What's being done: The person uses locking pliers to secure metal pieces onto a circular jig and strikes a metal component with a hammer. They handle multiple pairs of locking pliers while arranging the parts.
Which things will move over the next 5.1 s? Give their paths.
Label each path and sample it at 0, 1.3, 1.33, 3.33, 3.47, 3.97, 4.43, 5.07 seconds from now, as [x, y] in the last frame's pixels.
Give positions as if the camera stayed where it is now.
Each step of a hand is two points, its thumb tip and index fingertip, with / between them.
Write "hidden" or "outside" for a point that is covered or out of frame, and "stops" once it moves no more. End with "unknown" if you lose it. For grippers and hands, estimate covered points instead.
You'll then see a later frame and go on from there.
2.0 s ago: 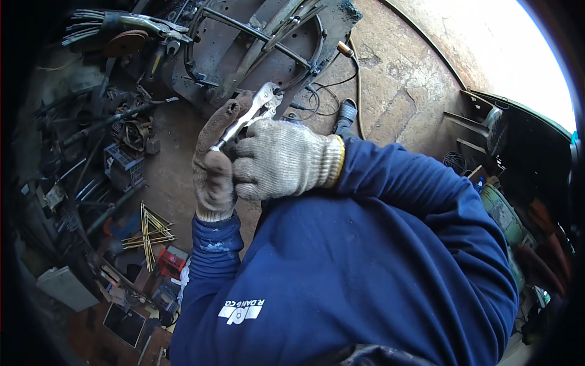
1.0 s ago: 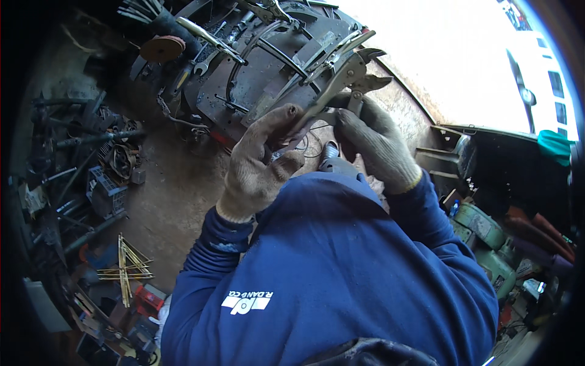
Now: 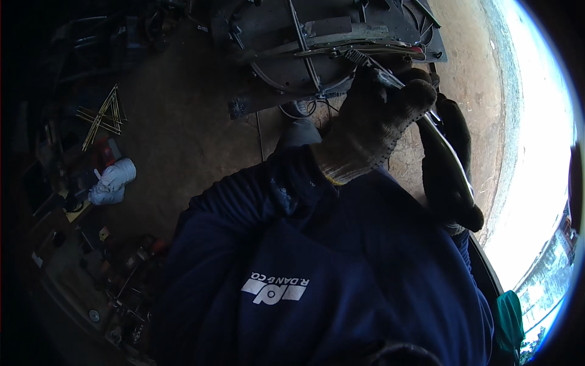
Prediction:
silver locking pliers: [416, 112] [468, 198] [466, 201] [367, 199] [368, 198] [368, 199] [367, 199] [362, 196]
left hand: [433, 95]/[411, 68] [279, 75]/[275, 68] [278, 74]/[274, 65] [273, 94]/[292, 84] [276, 89]/[291, 71] [276, 86]/[290, 71] [273, 83]/[285, 66] [340, 202]/[331, 180]
right hand: [452, 171]/[444, 113] [482, 186]/[474, 178] [481, 189]/[473, 181] [359, 202]/[366, 203] [359, 203]/[366, 203] [360, 205]/[366, 204] [359, 204]/[365, 204] [348, 204]/[348, 198]

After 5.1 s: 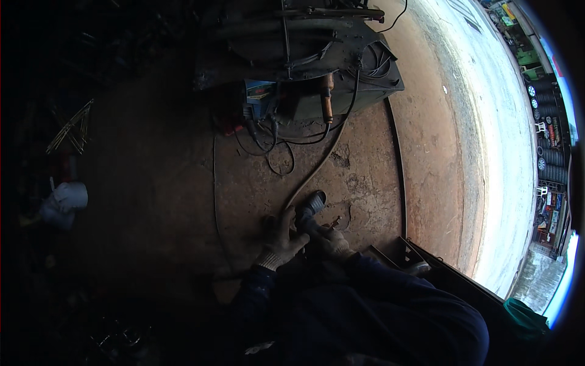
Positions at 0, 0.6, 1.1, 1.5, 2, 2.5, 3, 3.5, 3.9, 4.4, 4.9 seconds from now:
silver locking pliers: [327, 231] [258, 207] [268, 188] [282, 209] [285, 211] [222, 157] [227, 117] [230, 126] [222, 138] [224, 146] [222, 156]
ball-peen hammer: hidden hidden hidden hidden hidden [428, 68] [314, 97] [360, 63] [312, 92] [307, 107] [347, 116]
left hand: [303, 234]/[292, 207] [257, 217]/[268, 206] [272, 185]/[262, 181] [283, 202]/[273, 200] [287, 197]/[279, 194] [227, 106]/[232, 103] [237, 83]/[249, 58] [235, 89]/[249, 61] [231, 98]/[241, 68] [231, 104]/[242, 77] [224, 123]/[226, 107]
right hand: [312, 239]/[311, 236] [299, 229]/[290, 182] [368, 22]/[365, 15] outside outside [410, 90]/[405, 84] [305, 128]/[308, 124] [300, 109]/[309, 95] [292, 131]/[296, 135] [283, 143]/[293, 147] [318, 158]/[315, 151]

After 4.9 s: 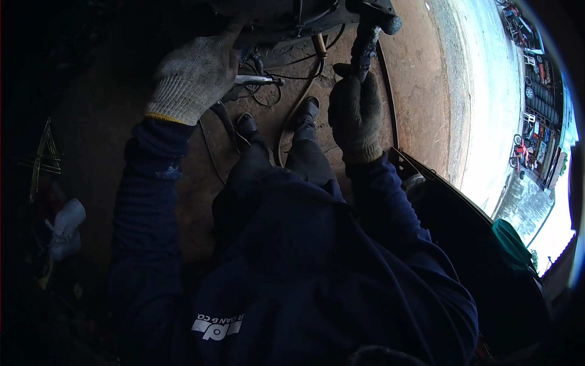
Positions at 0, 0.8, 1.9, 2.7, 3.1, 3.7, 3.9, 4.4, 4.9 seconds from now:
silver locking pliers: [230, 93] [232, 84] [229, 68] [223, 63] [217, 62] [210, 64] [216, 60] [269, 166] [241, 170]
ball-peen hammer: [366, 41] [302, 39] [328, 15] [365, 19] [328, 65] [309, 148] [310, 146] [334, 140] [296, 70]
left hand: [226, 58]/[223, 43] [232, 45]/[232, 20] [225, 25]/outside [221, 25]/[221, 0] [218, 20]/outside [219, 21]/outside [221, 19]/outside [266, 132]/[260, 119] [236, 149]/[236, 145]
right hand: [341, 80]/[333, 73] [299, 71]/[309, 75] [308, 54]/[308, 49] [338, 50]/[332, 44] [325, 90]/[321, 86] [314, 161]/[315, 162] [313, 160]/[312, 162] [332, 151]/[335, 157] [308, 101]/[311, 86]

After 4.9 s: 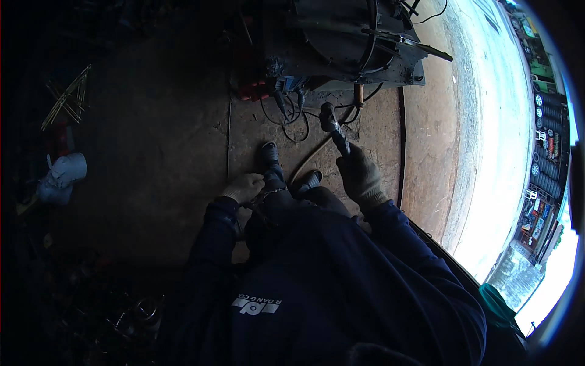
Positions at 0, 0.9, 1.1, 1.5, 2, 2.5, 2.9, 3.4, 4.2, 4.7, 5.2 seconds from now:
silver locking pliers: [261, 201] [240, 176] [240, 179] [233, 175] [285, 107] [283, 110] [286, 111] [287, 110] [284, 112] [278, 116] [283, 119]
ball-peen hammer: [335, 131] [312, 86] [326, 76] [338, 109] [350, 95] [398, 86] [390, 90] [362, 90] [365, 116] [364, 122] [365, 123]
left hand: [262, 182]/[262, 178] [244, 159]/[245, 168] [242, 163]/[242, 171] [240, 149]/[243, 140] [303, 74]/[304, 45] [292, 78]/[296, 45] [293, 79]/[296, 45] [296, 77]/[297, 44] [290, 81]/[294, 47] [274, 89]/[276, 81] [274, 91]/[275, 87]
right hand: [339, 160]/[344, 147] [337, 108]/[341, 93] [338, 107]/[343, 96] [340, 142]/[343, 135] [347, 121]/[347, 118] [388, 104]/[366, 99] [381, 113]/[362, 109] [358, 117]/[355, 117] [365, 141]/[362, 137] [370, 143]/[367, 132] [370, 138]/[366, 128]

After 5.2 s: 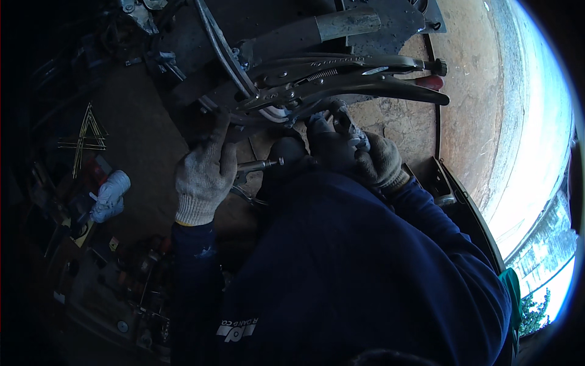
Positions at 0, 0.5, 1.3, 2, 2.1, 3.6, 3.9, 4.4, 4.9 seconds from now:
silver locking pliers: [239, 178] [233, 171] [223, 165] [219, 170] [217, 172] [238, 178] [244, 182] [238, 191] [230, 168]
ball-peen hammer: [349, 130] [344, 141] [293, 165] [452, 83] [453, 79] outside outside [423, 16] [423, 16]
left hand: [223, 147]/[220, 146] [230, 139]/[229, 112] [227, 132]/[234, 86] [213, 135]/[209, 106] [213, 135]/[209, 106] [218, 164]/[218, 152] [223, 162]/[222, 148] [208, 166]/[196, 144] [153, 146]/[169, 95]
right hand: [353, 155]/[354, 132] [347, 158]/[352, 143] [311, 170]/[320, 157] [414, 102]/[412, 94] [417, 97]/[414, 89] [394, 14]/[396, 14] [401, 16]/[404, 10] [415, 52]/[421, 41] [407, 286]/[453, 271]

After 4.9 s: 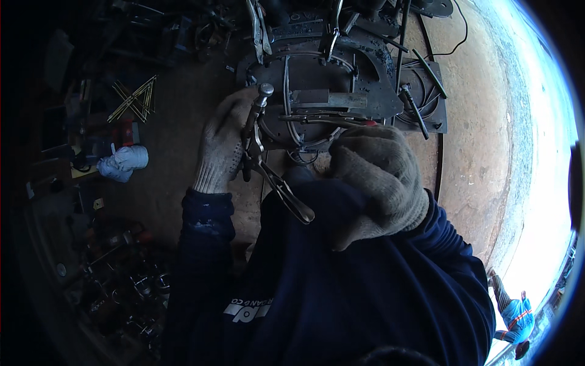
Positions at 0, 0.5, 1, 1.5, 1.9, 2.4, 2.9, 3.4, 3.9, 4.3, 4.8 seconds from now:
silver locking pliers: [256, 151] [292, 143] [258, 157] [345, 137] [368, 101] [347, 70] [330, 69] [325, 70] [318, 63] [339, 60] [235, 119]
left hand: [227, 114]/[248, 97] [291, 174]/[295, 118] [275, 173]/[284, 117] [249, 100]/[270, 69] [294, 72]/[287, 70] [298, 83]/[307, 78] [298, 74]/[307, 75] [299, 74]/[306, 74] [296, 67]/[305, 70] [299, 76]/[302, 73] [251, 141]/[270, 111]
right hand: [336, 245]/[336, 153] [258, 229]/[254, 161] [226, 219]/[289, 106] [347, 118]/[341, 91] [376, 84]/[392, 52] [336, 42]/[405, 44] [310, 39]/[385, 38] [317, 36]/[359, 42] [294, 30]/[368, 29] [314, 31]/[398, 31] [216, 130]/[256, 30]

